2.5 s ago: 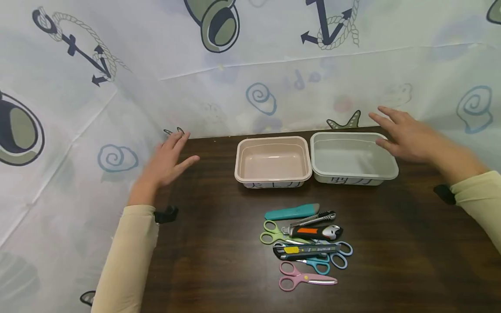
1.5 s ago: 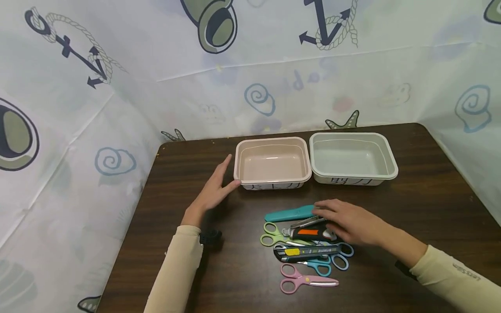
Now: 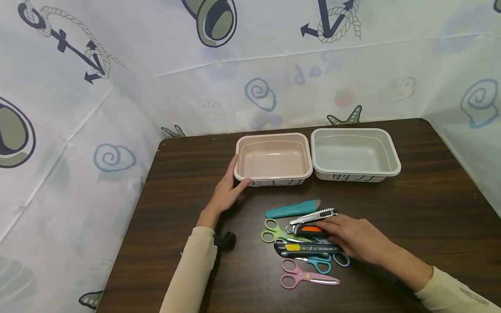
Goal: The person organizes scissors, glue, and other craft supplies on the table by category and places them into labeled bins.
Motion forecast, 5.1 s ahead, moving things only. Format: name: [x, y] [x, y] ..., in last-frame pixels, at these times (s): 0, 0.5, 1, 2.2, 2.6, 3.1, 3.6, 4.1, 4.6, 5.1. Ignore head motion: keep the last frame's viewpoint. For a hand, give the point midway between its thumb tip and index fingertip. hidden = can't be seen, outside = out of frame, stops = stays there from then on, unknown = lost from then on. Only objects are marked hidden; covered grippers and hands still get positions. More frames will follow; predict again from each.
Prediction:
black and orange utility knife: [315, 230] [308, 204] [298, 174] [274, 174] stops
right hand: [315, 231] [311, 205] [296, 175] [270, 174] [273, 178] [289, 215] [298, 250] stops

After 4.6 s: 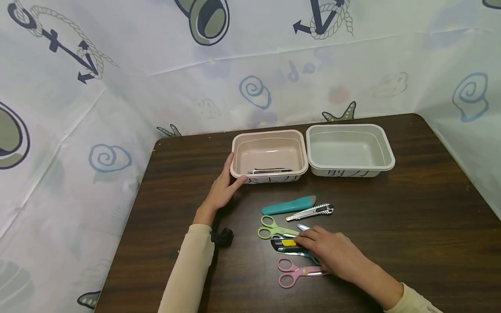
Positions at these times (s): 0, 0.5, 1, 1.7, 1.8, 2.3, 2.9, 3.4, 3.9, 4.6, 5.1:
black and yellow utility knife: [298, 246] [298, 247] [296, 230] [286, 179] [284, 174] [273, 161] [272, 164] [270, 165] [268, 165] [275, 165] [275, 165]
right hand: [294, 244] [294, 244] [294, 228] [283, 181] [281, 175] [269, 161] [269, 162] [266, 163] [263, 163] [285, 181] [291, 200]

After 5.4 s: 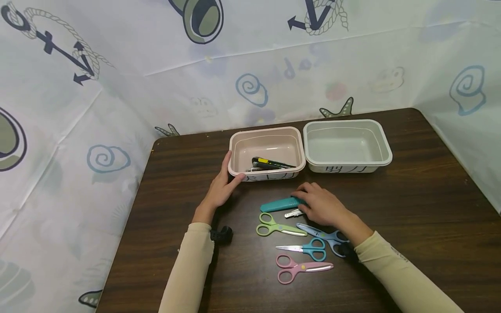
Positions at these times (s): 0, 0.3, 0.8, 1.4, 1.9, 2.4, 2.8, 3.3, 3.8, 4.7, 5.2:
teal utility knife: [287, 203] [286, 204] [288, 205] [287, 201] [282, 176] [276, 156] [272, 154] stops
right hand: [288, 199] [288, 200] [291, 203] [290, 201] [287, 178] [280, 158] [271, 157] [270, 156] [271, 156] [263, 163] [284, 189]

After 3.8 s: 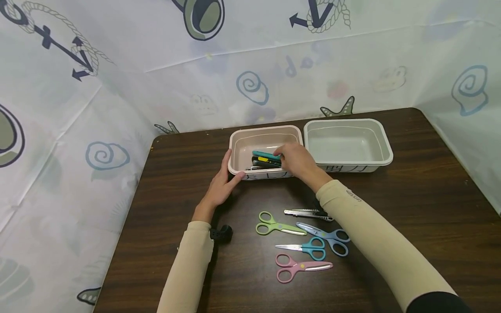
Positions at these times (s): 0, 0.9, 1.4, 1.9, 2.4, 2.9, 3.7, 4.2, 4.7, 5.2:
silver utility knife: [308, 214] [308, 214] [308, 214] [308, 214] [301, 216] [303, 215] [308, 216] [302, 199] [292, 176] [284, 161]
right hand: [272, 155] [263, 162] [284, 188] [303, 207] [307, 214] [308, 215] [312, 215] [306, 198] [295, 174] [287, 160]

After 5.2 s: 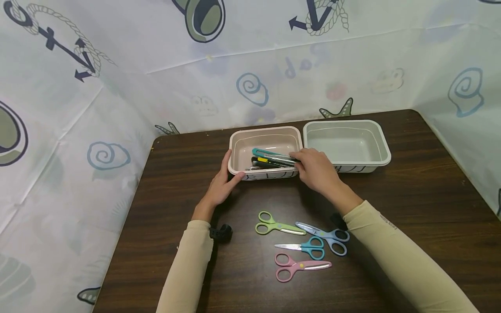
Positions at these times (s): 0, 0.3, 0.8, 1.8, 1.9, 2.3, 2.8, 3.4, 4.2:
silver utility knife: [283, 160] [276, 162] [272, 159] [273, 148] stops
right hand: [286, 160] [278, 159] [270, 157] [272, 155] [272, 155] [279, 166] [292, 206] [295, 266] [297, 266]

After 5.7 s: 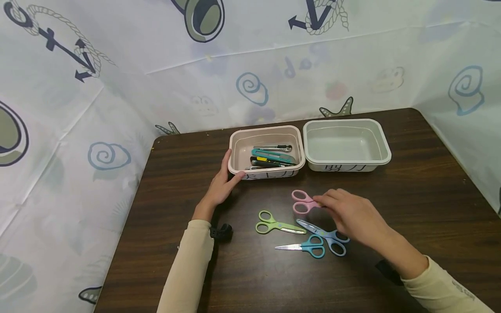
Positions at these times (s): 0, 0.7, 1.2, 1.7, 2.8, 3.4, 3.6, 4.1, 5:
pink scissors: [313, 203] [336, 158] [335, 156] hidden [346, 159] stops
right hand: [315, 205] [336, 159] [335, 157] [333, 158] [323, 177] [315, 236] [318, 240] [318, 242] [322, 243]

